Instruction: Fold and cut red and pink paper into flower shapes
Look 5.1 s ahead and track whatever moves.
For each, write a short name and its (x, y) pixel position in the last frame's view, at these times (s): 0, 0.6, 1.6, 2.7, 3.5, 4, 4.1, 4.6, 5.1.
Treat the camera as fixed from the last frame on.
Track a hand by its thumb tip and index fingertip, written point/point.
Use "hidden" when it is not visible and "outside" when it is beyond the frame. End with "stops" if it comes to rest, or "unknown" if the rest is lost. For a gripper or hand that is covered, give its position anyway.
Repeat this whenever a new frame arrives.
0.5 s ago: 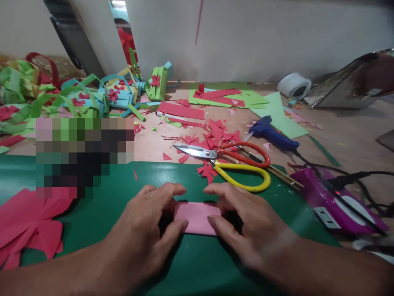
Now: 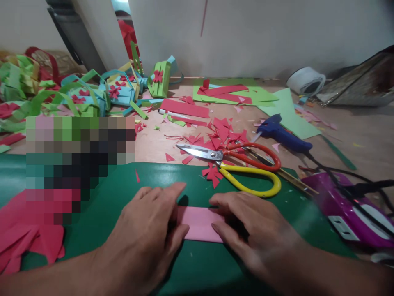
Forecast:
pink paper squares: (201, 224) (200, 223) (202, 224) (202, 225) (216, 229) (213, 229) (214, 230) (220, 248) (211, 214)
left hand: (180, 218)/(189, 192) (191, 265)/(202, 249) outside/(208, 242) outside/(209, 244) (199, 229)/(201, 236) (221, 225)/(213, 248) (222, 226)/(217, 248) (215, 210)/(221, 246) (195, 187)/(215, 195)
right hand: (218, 217)/(209, 209) (216, 216)/(210, 214) (226, 214)/(212, 195) (228, 210)/(219, 210) (244, 226)/(226, 222) (231, 239)/(227, 229) (225, 218)/(234, 233) (225, 226)/(245, 249) (232, 214)/(224, 230)

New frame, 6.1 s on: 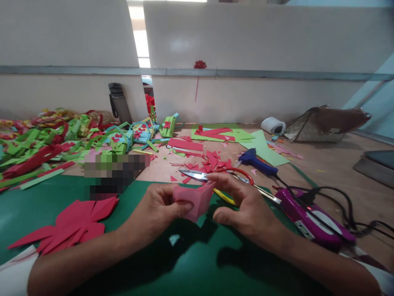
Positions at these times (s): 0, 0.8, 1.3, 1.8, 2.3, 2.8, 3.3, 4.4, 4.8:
pink paper squares: (194, 200) (205, 216) (204, 213) (205, 216) (204, 218) (207, 219) (202, 216) (196, 199) (198, 201)
left hand: (197, 204)/(194, 211) (195, 197)/(192, 223) (200, 201)/(196, 231) (203, 203)/(195, 234) (199, 197)/(192, 230) (199, 198)/(195, 232) (197, 198)/(185, 224) (188, 183)/(196, 197) (192, 186)/(198, 195)
right hand: (207, 209)/(206, 181) (213, 194)/(222, 207) (208, 195)/(214, 200) (207, 194)/(217, 205) (207, 197)/(216, 208) (206, 200)/(218, 211) (206, 206)/(212, 206) (212, 203)/(214, 201) (211, 202)/(212, 214)

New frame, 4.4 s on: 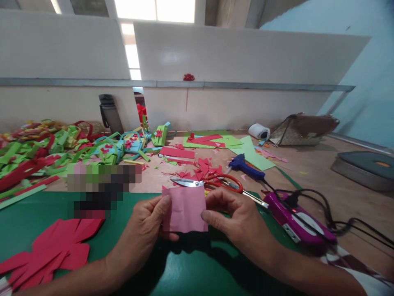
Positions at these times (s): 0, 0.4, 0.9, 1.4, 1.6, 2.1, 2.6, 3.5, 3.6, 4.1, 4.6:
pink paper squares: (185, 209) (188, 211) (194, 228) (188, 227) (188, 229) (186, 221) (184, 218) (186, 206) (187, 201) (191, 228) (195, 235)
left hand: (177, 193)/(186, 207) (181, 196)/(188, 205) (178, 195)/(180, 218) (182, 206)/(181, 231) (184, 207)/(184, 230) (179, 201)/(190, 211) (179, 199)/(187, 213) (170, 191)/(179, 202) (170, 191)/(171, 210) (180, 203)/(171, 229) (186, 211)/(190, 229)
right hand: (201, 212)/(203, 210) (200, 211)/(201, 223) (204, 214)/(209, 225) (196, 201)/(202, 214) (196, 202)/(201, 216) (193, 208)/(191, 190) (196, 208)/(201, 218) (205, 200)/(206, 208) (211, 194)/(210, 200) (195, 207)/(203, 216) (191, 214)/(199, 222)

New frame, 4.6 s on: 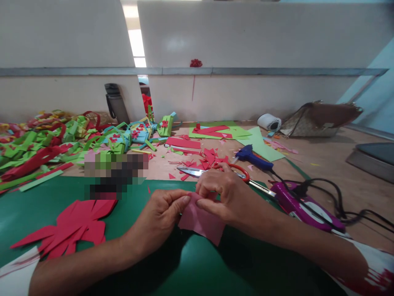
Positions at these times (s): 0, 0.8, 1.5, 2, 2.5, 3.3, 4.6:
pink paper squares: (203, 218) (201, 218) (190, 201) (191, 204) (190, 203) (191, 201) (196, 196)
left hand: (194, 196)/(198, 212) (195, 201)/(205, 211) (180, 180)/(180, 196) (182, 184)/(183, 199) (177, 184)/(177, 202) (178, 182)/(178, 199) (186, 195)/(188, 202)
right hand: (198, 199)/(207, 206) (194, 200)/(203, 209) (207, 196)/(212, 179) (207, 194)/(210, 187) (205, 193)/(211, 184) (208, 189)/(208, 193) (205, 195)/(211, 199)

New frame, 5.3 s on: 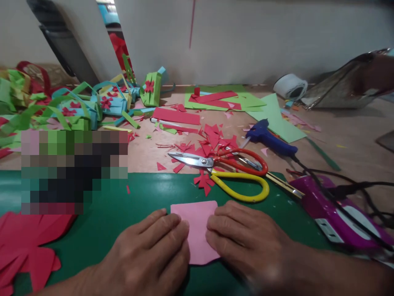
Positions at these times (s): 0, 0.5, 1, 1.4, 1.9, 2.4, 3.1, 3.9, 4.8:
pink paper squares: (196, 232) (196, 226) (195, 223) (195, 223) (194, 223) (194, 224) (194, 223) stops
left hand: (177, 256)/(194, 256) (181, 234)/(184, 253) (176, 215)/(182, 197) (175, 229)/(184, 231) (188, 258)/(188, 234) unknown
right hand: (217, 241)/(206, 244) (212, 222)/(207, 227) (211, 217)/(208, 224) (213, 218)/(208, 231) (213, 220)/(206, 228) (212, 219)/(206, 225) (212, 217)/(204, 221) (212, 218)/(204, 215) (216, 247)/(212, 238)

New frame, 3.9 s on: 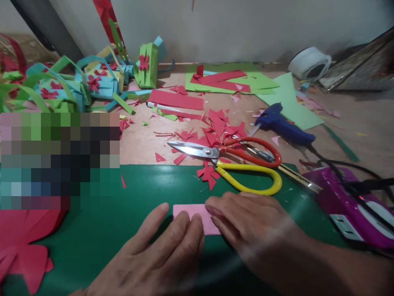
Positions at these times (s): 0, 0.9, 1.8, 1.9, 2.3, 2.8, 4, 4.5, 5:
pink paper squares: (198, 220) (200, 218) (202, 221) (203, 219) (204, 221) (202, 228) (223, 259) (222, 269) (235, 273)
left hand: (194, 261)/(206, 236) (195, 258)/(217, 233) outside/(216, 246) outside/(220, 244) (187, 293)/(191, 244) (186, 286)/(189, 250) unknown
right hand: (216, 213)/(207, 210) (223, 249)/(217, 235) (248, 292)/(229, 236) (251, 292)/(231, 237) (252, 294)/(230, 239) unknown

